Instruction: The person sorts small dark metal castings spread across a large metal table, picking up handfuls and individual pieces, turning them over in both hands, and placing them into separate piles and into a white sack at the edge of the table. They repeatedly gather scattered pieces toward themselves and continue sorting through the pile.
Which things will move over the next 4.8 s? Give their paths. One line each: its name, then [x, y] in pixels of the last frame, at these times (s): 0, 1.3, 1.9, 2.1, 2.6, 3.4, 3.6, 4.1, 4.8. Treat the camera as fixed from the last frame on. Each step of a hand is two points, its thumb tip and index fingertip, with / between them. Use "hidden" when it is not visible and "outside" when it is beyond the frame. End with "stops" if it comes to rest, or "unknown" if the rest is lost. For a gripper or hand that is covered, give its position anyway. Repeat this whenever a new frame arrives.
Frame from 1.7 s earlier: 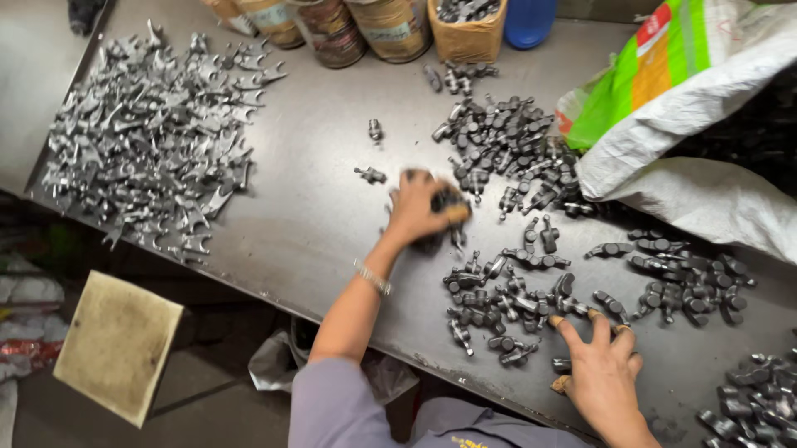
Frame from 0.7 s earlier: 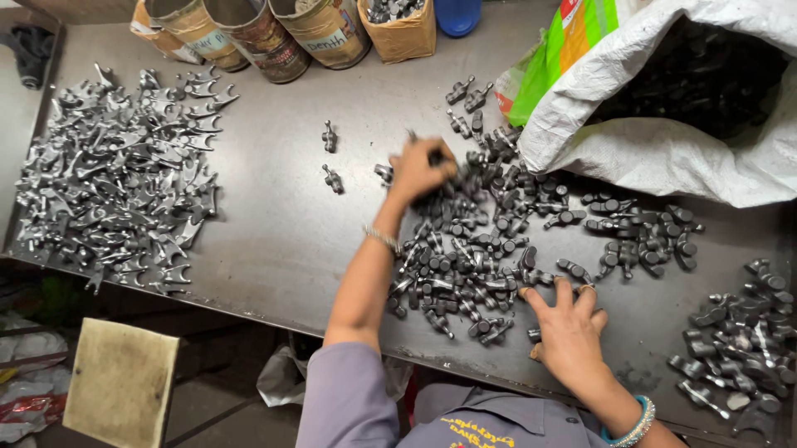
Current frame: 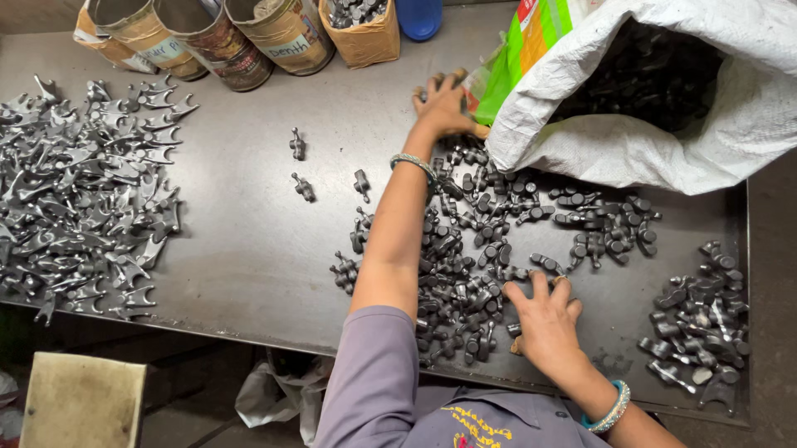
heap of small dark metal castings: [461, 249] [463, 256] [442, 258] [448, 259] [478, 223] [487, 232] stops
small dark metal casting: hidden hidden hidden hidden hidden [539, 327] [559, 321] [574, 317] [537, 333]
small dark metal casting: hidden hidden hidden hidden [473, 339] [472, 339] [488, 325] [518, 311] [509, 316]
left hand: [492, 143]/[478, 98] [452, 178]/[430, 162] [434, 358]/[391, 285] [435, 354]/[404, 282] [466, 289]/[448, 234] [492, 360]/[476, 319] [510, 344]/[491, 311] [561, 341]/[549, 294] [526, 312]/[535, 306]
right hand: [525, 342]/[506, 289] [520, 330]/[521, 293] [525, 344]/[528, 298] [502, 330]/[504, 293] [514, 292]/[522, 270] [548, 333]/[535, 324] [566, 322]/[574, 309] [595, 320]/[588, 295] [556, 365]/[564, 339]

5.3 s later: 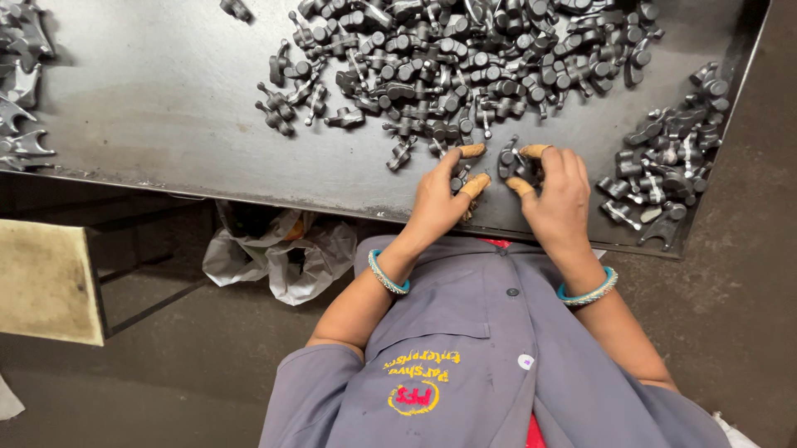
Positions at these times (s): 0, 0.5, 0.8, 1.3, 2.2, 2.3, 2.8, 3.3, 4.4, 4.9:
small dark metal casting: [458, 182] [494, 172] hidden hidden hidden hidden hidden hidden hidden hidden
small dark metal casting: [527, 167] [576, 183] [549, 180] [474, 210] hidden hidden hidden hidden hidden hidden
small dark metal casting: [507, 159] [507, 159] [507, 159] [511, 159] [566, 164] [567, 164] [486, 194] [487, 191] hidden hidden
small dark metal casting: hidden hidden hidden hidden hidden hidden hidden [537, 177] [499, 196] [501, 202]
small dark metal casting: hidden hidden hidden hidden hidden hidden hidden hidden [548, 93] [552, 159]
left hand: [485, 180]/[477, 150] [527, 172]/[525, 146] [502, 169]/[520, 170] [504, 180]/[529, 177] [527, 187]/[551, 165] [530, 185]/[554, 165] [498, 169]/[521, 183] [478, 158]/[516, 184] [492, 170]/[521, 180] [494, 182]/[524, 184]
right hand: [510, 181]/[531, 155] [589, 189]/[573, 171] [569, 186]/[567, 169] [547, 159]/[559, 143] [621, 150]/[602, 143] [619, 150]/[601, 143] [522, 122]/[515, 90] [539, 197]/[552, 163] [531, 118]/[550, 70] [569, 185]/[553, 172]

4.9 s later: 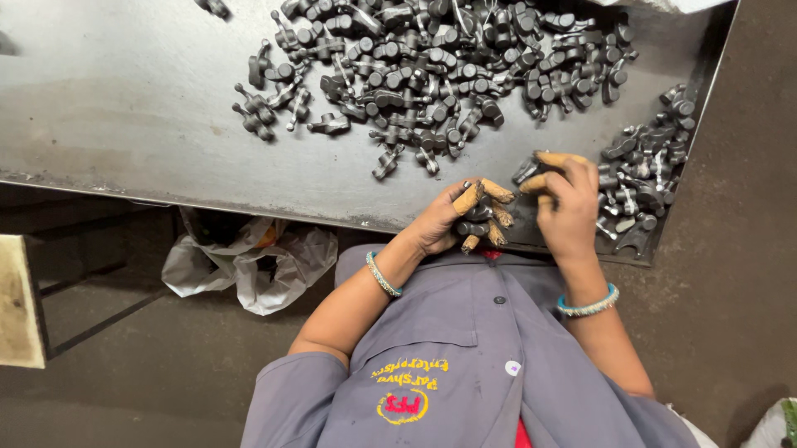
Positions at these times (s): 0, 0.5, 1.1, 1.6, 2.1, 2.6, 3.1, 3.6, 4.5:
small dark metal casting: [528, 169] [524, 157] [549, 169] [482, 227] [473, 225] [472, 221] [475, 220] [482, 212] [465, 220]
small dark metal casting: hidden hidden [534, 100] [534, 100] [532, 161] [536, 172] [543, 183] [507, 180] [488, 194]
small dark metal casting: hidden hidden hidden hidden [528, 96] [528, 96] [528, 96] [528, 96] [517, 143]
left hand: [474, 191]/[501, 193] [474, 188]/[499, 190] [476, 190]/[499, 189] [473, 186]/[507, 189] [471, 198]/[502, 186] [473, 190]/[502, 179] [475, 191]/[497, 174] [473, 186]/[489, 167] [464, 191]/[482, 173]
right hand: [544, 195]/[529, 182] [505, 168]/[535, 145] [562, 171]/[550, 159] [533, 130]/[551, 95] [525, 168]/[546, 163] [524, 180]/[540, 156] [561, 188]/[563, 163] [524, 191]/[532, 174] [516, 173]/[534, 153]

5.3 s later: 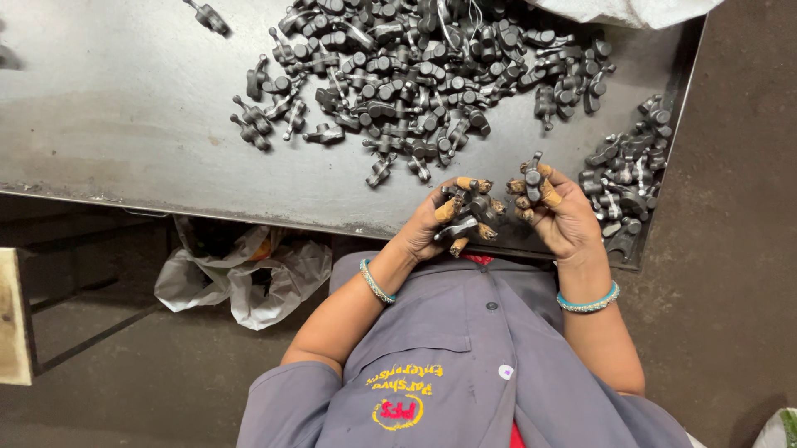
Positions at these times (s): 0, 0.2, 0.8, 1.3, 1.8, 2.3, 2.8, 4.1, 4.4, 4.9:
heap of small dark metal castings: [408, 81] [408, 81] [408, 81] [408, 81] [408, 81] [408, 81] [408, 81] [349, 79] [365, 70] [409, 86]
small dark metal casting: [458, 229] [462, 226] [463, 199] hidden hidden hidden hidden hidden hidden hidden
small dark metal casting: [533, 180] [522, 190] [481, 171] hidden hidden hidden hidden hidden hidden hidden
small dark metal casting: [545, 107] [545, 107] [545, 107] [529, 124] [490, 181] [487, 195] [474, 196] hidden hidden hidden
left hand: [455, 200]/[475, 183] [453, 206]/[478, 183] [457, 166]/[484, 148] outside [473, 203]/[458, 163] [458, 197]/[454, 176] [434, 175]/[459, 177] [347, 139]/[298, 54] [387, 153]/[343, 91] [427, 183]/[376, 130]
right hand: [542, 180]/[531, 169] [534, 185]/[524, 174] [527, 155]/[537, 135] [509, 136]/[531, 114] [505, 183]/[511, 163] [502, 188]/[496, 174] [486, 183]/[486, 184] [433, 142]/[419, 144] [450, 136]/[436, 132] [521, 169]/[527, 144]

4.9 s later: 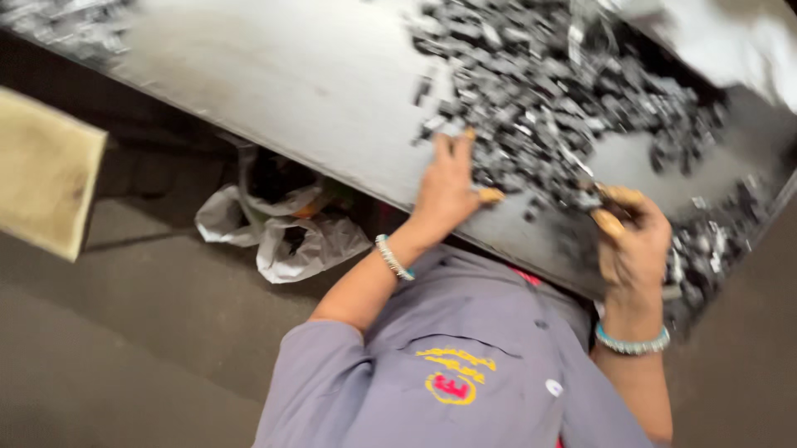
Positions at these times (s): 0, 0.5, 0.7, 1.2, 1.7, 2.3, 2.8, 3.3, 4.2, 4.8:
heap of small dark metal castings: [529, 100] [558, 98] stops
small dark metal casting: [585, 198] [565, 230] [562, 243] [504, 241] hidden hidden hidden hidden hidden hidden
small dark metal casting: hidden hidden [559, 201] [559, 201] [582, 220] [528, 232] [492, 233] hidden hidden hidden
small dark metal casting: hidden hidden hidden hidden hidden [553, 206] [548, 208] [557, 240] [512, 242] hidden
small dark metal casting: hidden hidden hidden hidden hidden hidden hidden hidden [571, 224] [505, 240]
left hand: [498, 199]/[467, 134] [548, 241]/[548, 192] [543, 230]/[546, 196] [528, 215]/[537, 219] [532, 226]/[529, 197] [520, 201]/[548, 222] [495, 204]/[515, 220] [512, 206]/[533, 229] [507, 217]/[528, 241] [504, 200]/[525, 226]
right hand: [598, 214]/[612, 192] [579, 237]/[579, 216] [578, 237]/[572, 228] [558, 232]/[575, 219] [587, 227]/[601, 216] [561, 244]/[569, 229] [547, 222]/[566, 202] [580, 250]/[573, 229] [593, 232]/[584, 218] [561, 178]/[578, 160]

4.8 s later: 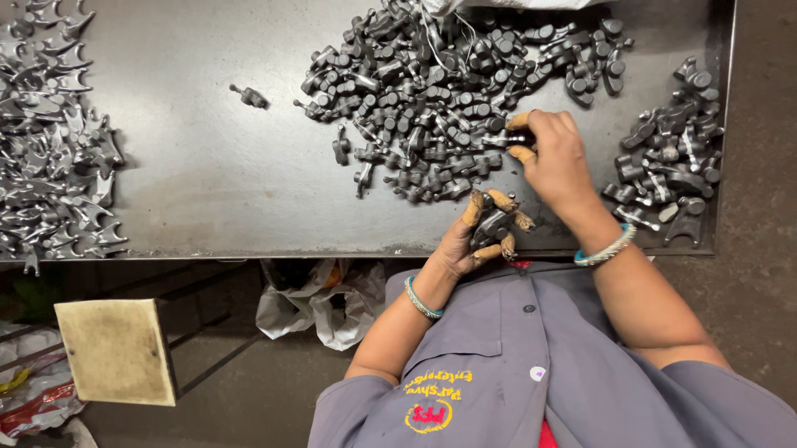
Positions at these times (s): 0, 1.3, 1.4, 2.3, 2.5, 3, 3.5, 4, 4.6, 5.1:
small dark metal casting: [508, 139] [494, 213] [494, 214] hidden hidden hidden hidden hidden hidden hidden
small dark metal casting: [487, 163] [490, 166] [494, 166] [488, 212] [490, 212] hidden hidden hidden hidden hidden
small dark metal casting: hidden hidden hidden hidden hidden hidden hidden [499, 181] [579, 193] [542, 199]
left hand: [471, 193]/[505, 204] [462, 195]/[499, 204] [461, 196]/[498, 205] [457, 193]/[497, 197] [456, 183]/[496, 192] outside [400, 185]/[367, 149] [444, 205]/[405, 163] [531, 190]/[516, 155] [504, 183]/[525, 178]
right hand: [511, 147]/[514, 124] [501, 170]/[488, 150] [500, 172]/[495, 154] [516, 213]/[513, 195] [527, 201]/[524, 179] [536, 189]/[532, 173] [487, 192]/[483, 162] [504, 192]/[494, 172] [597, 196]/[586, 177] [563, 207]/[560, 182]

